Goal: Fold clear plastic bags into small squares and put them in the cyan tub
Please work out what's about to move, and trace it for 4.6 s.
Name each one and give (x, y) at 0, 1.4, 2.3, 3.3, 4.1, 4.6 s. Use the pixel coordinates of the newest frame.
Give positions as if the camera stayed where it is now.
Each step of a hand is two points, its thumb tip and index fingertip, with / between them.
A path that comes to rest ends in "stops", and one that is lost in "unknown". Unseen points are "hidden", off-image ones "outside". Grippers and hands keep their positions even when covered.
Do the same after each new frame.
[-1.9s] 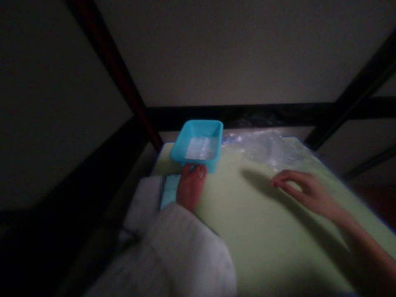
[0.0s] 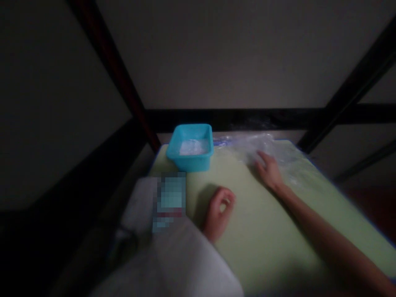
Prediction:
clear plastic bag: (266, 157) (260, 156) (268, 150) (236, 226) (237, 227) (244, 228)
left hand: (235, 202)/(235, 202) (236, 205)/(236, 206) (234, 205)/(235, 204) (231, 224)/(236, 232) (226, 229)/(237, 208) (229, 229)/(239, 230)
right hand: (257, 162)/(255, 153) (264, 147)/(264, 148) (276, 118)/(271, 122) (262, 240)/(254, 230) (244, 227)/(247, 224) (248, 196)/(240, 195)

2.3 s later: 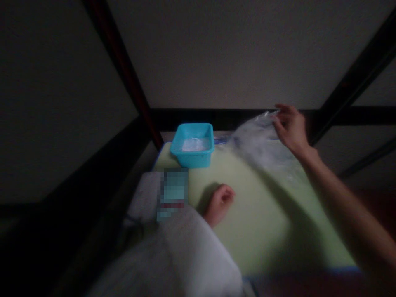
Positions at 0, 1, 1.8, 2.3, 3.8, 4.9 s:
clear plastic bag: (263, 144) (231, 210) (233, 216) (240, 215) (245, 219) (238, 220)
left hand: (232, 199)/(233, 198) (230, 216)/(234, 223) (225, 222)/(235, 203) (227, 221)/(237, 222) (216, 202)/(217, 189) (209, 192)/(206, 183)
right hand: (273, 117)/(269, 122) (258, 228)/(251, 221) (241, 220)/(244, 217) (246, 191)/(239, 189) (242, 201)/(233, 183) (246, 193)/(237, 182)

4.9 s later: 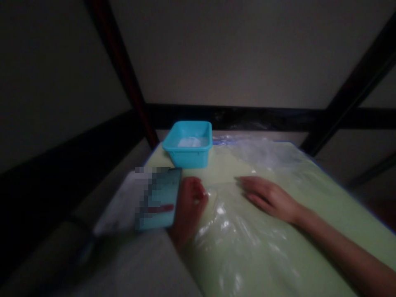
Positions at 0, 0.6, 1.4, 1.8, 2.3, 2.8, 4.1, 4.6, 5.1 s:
clear plastic bag: (240, 231) (244, 231) (239, 231) (242, 231) (242, 232) (241, 230) (239, 230) (239, 222) (235, 221)
left hand: (205, 196)/(202, 185) (213, 206)/(215, 192) (193, 188)/(198, 177) (216, 203)/(212, 184) (231, 212)/(228, 191) (226, 213)/(222, 190) (233, 226)/(227, 196) (222, 206)/(220, 185) (228, 224)/(223, 194)
right hand: (249, 198)/(238, 186) (243, 209)/(232, 194) (247, 208)/(237, 196) (241, 233)/(227, 198) (231, 215)/(222, 187) (249, 206)/(245, 178) (238, 218)/(232, 190) (242, 207)/(238, 182) (232, 217)/(227, 188)

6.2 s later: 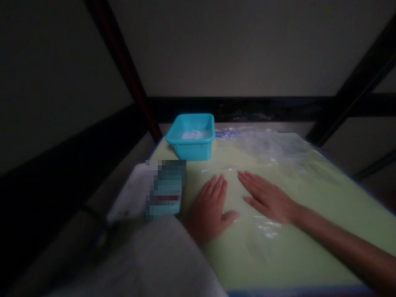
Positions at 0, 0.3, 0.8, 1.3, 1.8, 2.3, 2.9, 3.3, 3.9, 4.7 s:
left hand: (239, 217)/(228, 185) (235, 215)/(231, 184) outside/(284, 267) outside/(282, 273) (266, 296)/(283, 273) outside/(289, 275) outside/(283, 281) (248, 232)/(253, 204) (234, 208)/(227, 182) (233, 207)/(224, 177)
right hand: (245, 201)/(238, 177) (257, 197)/(249, 173) (250, 202)/(241, 176) (247, 218)/(239, 185) (268, 190)/(267, 165) (249, 210)/(241, 181) (260, 192)/(255, 169) (261, 189)/(254, 165) (224, 202)/(219, 177) (256, 189)/(251, 167)

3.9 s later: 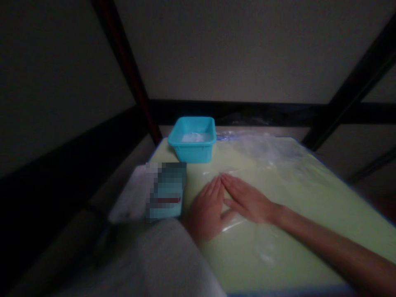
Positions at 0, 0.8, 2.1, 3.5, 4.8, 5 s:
left hand: (234, 211)/(227, 184) (233, 209)/(224, 180) (232, 186)/(222, 168) outside/(284, 265) (259, 280)/(285, 272) (260, 289)/(283, 271)
right hand: (225, 204)/(219, 180) (255, 191)/(250, 170) (259, 183)/(253, 166) (259, 182)/(253, 167) (264, 198)/(257, 174) (270, 195)/(263, 173)

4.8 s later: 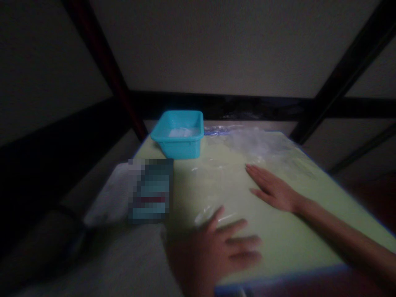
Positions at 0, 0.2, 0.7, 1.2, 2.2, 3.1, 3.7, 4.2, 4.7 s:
clear plastic bag: (228, 206) (230, 205) (231, 205) (230, 208) (236, 211) (241, 214) (234, 214) (235, 212) (236, 203)
left hand: (245, 273)/(269, 263) (245, 281)/(268, 262) outside/(267, 266) outside/(259, 285) (245, 278)/(250, 275) (230, 223)/(240, 224) (240, 281)/(243, 268) (238, 274)/(234, 283) (237, 214)/(239, 222)
right hand: (252, 193)/(247, 169) (258, 189)/(252, 167) (269, 175)/(260, 166) (268, 176)/(259, 168) (284, 220)/(276, 187) (250, 291)/(244, 273) (261, 236)/(256, 236) (260, 189)/(257, 192) (261, 224)/(256, 205)

